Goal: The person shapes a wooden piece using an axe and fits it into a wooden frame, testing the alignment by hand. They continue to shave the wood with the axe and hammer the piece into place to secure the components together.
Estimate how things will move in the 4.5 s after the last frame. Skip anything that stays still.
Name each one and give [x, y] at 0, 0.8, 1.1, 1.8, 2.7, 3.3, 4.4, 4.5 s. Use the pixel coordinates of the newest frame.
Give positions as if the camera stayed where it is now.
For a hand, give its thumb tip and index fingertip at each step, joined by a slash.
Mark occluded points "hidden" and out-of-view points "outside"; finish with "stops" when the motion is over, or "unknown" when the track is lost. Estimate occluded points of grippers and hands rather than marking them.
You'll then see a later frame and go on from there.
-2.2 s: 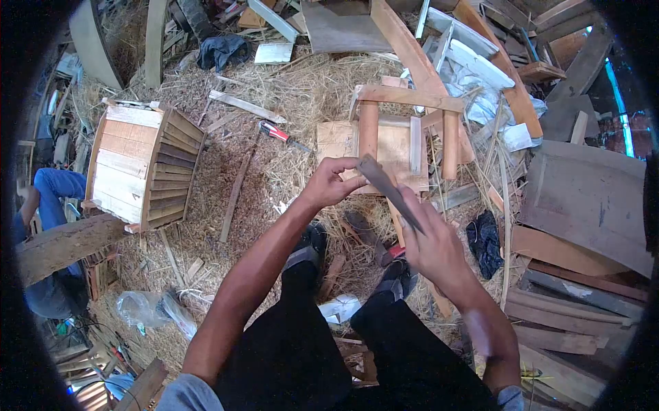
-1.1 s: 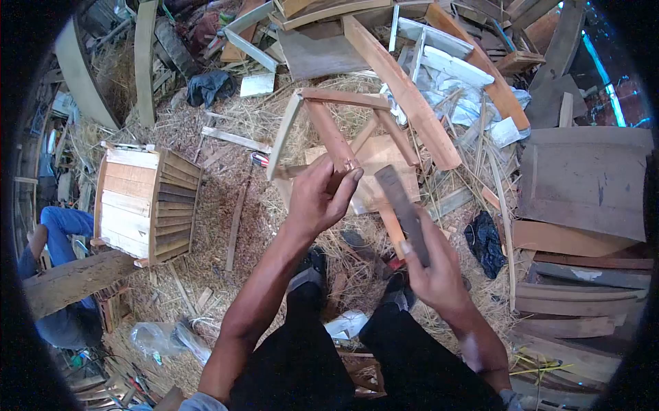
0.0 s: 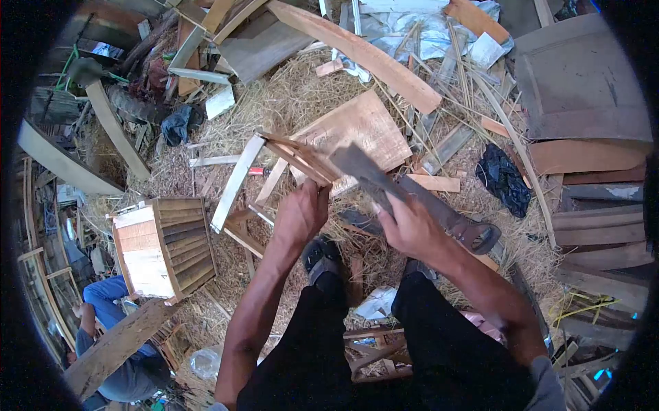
axe with dark head and handle: [369, 178] [358, 166] [357, 169] [366, 172] [379, 188] [374, 199] [416, 140] [416, 116]
small wooden frame of slats: [270, 185] [260, 174] [271, 168] [277, 175] [281, 184] [283, 185] [305, 140] [315, 143]
left hand: [328, 189]/[314, 191] [325, 180]/[312, 178] [316, 165]/[320, 180] [319, 146]/[329, 184] [333, 158]/[339, 188] [339, 162]/[335, 188] [250, 169]/[283, 186] [265, 173]/[296, 188]
right hand: [381, 211]/[381, 181] [370, 213]/[372, 177] [369, 212]/[374, 180] [378, 213]/[383, 180] [385, 222]/[391, 194] [390, 225]/[391, 201] [379, 192]/[404, 160] [371, 169]/[399, 138]

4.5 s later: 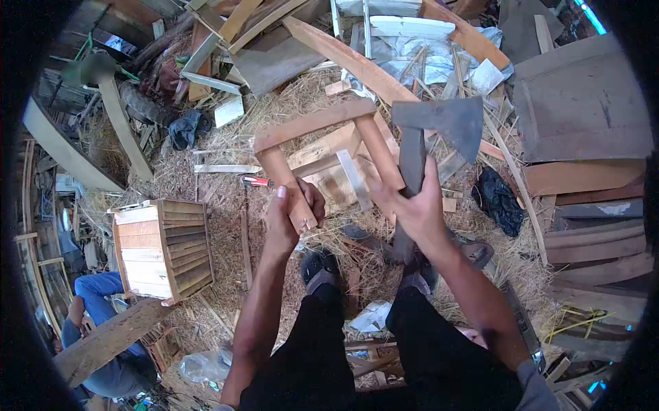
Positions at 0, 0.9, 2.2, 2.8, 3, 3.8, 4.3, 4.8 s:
axe with dark head and handle: [420, 140] [397, 126] [298, 234] [302, 227] [296, 239] [301, 225] [310, 216] [291, 231]
small wooden frame of slats: [327, 159] [311, 161] [313, 152] [320, 144] [321, 143] [322, 141] [321, 135] [321, 130]
left hand: [280, 183]/[307, 200] [273, 180]/[299, 188] [277, 171]/[302, 182] [285, 163]/[310, 172] [282, 163]/[308, 171] [282, 161]/[311, 168] [291, 161]/[313, 166] [290, 158]/[311, 163]
right hand: [377, 186]/[403, 159] [372, 166]/[391, 141] [320, 261]/[327, 235] [328, 252]/[338, 226] [330, 252]/[338, 228] [323, 254]/[333, 229] [332, 242]/[342, 218] [320, 254]/[330, 225]

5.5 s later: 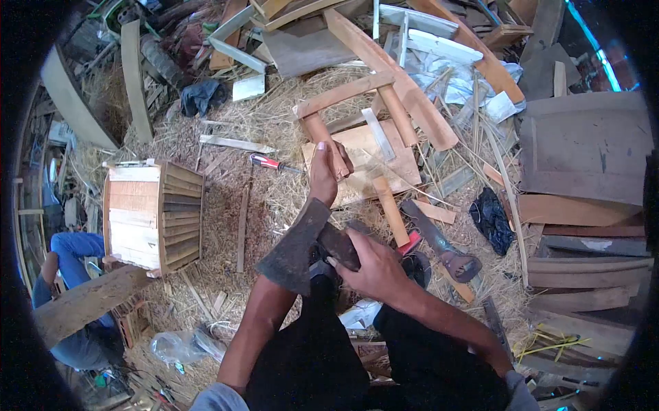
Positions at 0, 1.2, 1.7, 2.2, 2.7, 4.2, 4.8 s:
axe with dark head and handle: [314, 239] [386, 184] [337, 208] [332, 226] [338, 201] [335, 205] [346, 196]
right hand: [337, 260]/[348, 228] [381, 215]/[384, 193] [372, 223]/[364, 192] [361, 243]/[355, 206] [373, 220]/[364, 185] [367, 222]/[360, 184] [378, 219]/[374, 184]

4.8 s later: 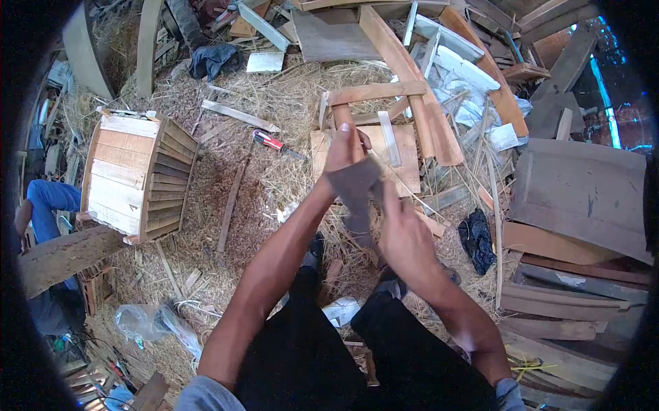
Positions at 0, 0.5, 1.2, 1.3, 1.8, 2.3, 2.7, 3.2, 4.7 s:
axe with dark head and handle: [361, 191] [364, 191] [420, 193] [420, 194] [395, 219] [392, 199] [385, 214] [396, 180] [413, 173]
small wooden frame of slats: [377, 123] [379, 122] [332, 119] [336, 120] [334, 125] [332, 121] stops
left hand: [344, 123]/[367, 146] [344, 125]/[366, 147] [322, 151]/[354, 146] [326, 155]/[357, 146] [359, 147]/[348, 150] [353, 149]/[334, 164] stops
right hand: [390, 220]/[392, 185] [388, 226]/[391, 185] [406, 218]/[415, 195] [407, 213]/[416, 194] [407, 227]/[412, 200] [414, 196]/[408, 176] [419, 215]/[409, 186] [397, 200]/[401, 178] [409, 200]/[414, 185]

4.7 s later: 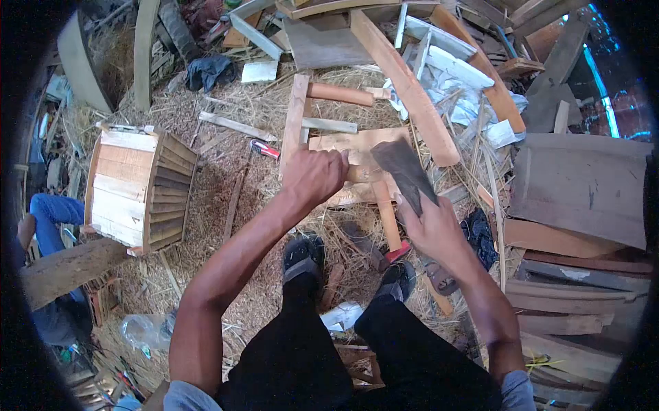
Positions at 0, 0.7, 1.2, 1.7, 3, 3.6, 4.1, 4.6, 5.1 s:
axe with dark head and handle: [406, 177] [432, 211] stops
small wooden frame of slats: [320, 129] [335, 82] hidden hidden outside outside [437, 385] [388, 119] [355, 133]
left hand: [346, 159]/[331, 172] [117, 108]/[183, 127] unknown
right hand: [403, 204]/[407, 188] [530, 218]/[531, 170] unknown

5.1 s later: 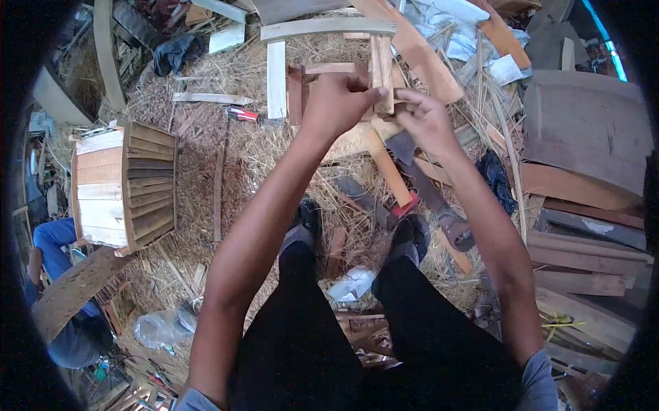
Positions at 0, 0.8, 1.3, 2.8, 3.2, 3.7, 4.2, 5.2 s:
left hand: [382, 93]/[372, 95] [362, 113]/[365, 101] [359, 113]/[362, 98] [361, 92]/[358, 108] [362, 91]/[358, 109] [362, 91]/[359, 105] [360, 98]/[359, 103] [361, 98]/[358, 103]
right hand: [393, 113]/[384, 98] [381, 91]/[380, 89] [383, 92]/[382, 89] [370, 98]/[374, 100] [374, 100]/[378, 107] [374, 98]/[376, 106] [378, 100]/[377, 104] [381, 109]/[378, 102]

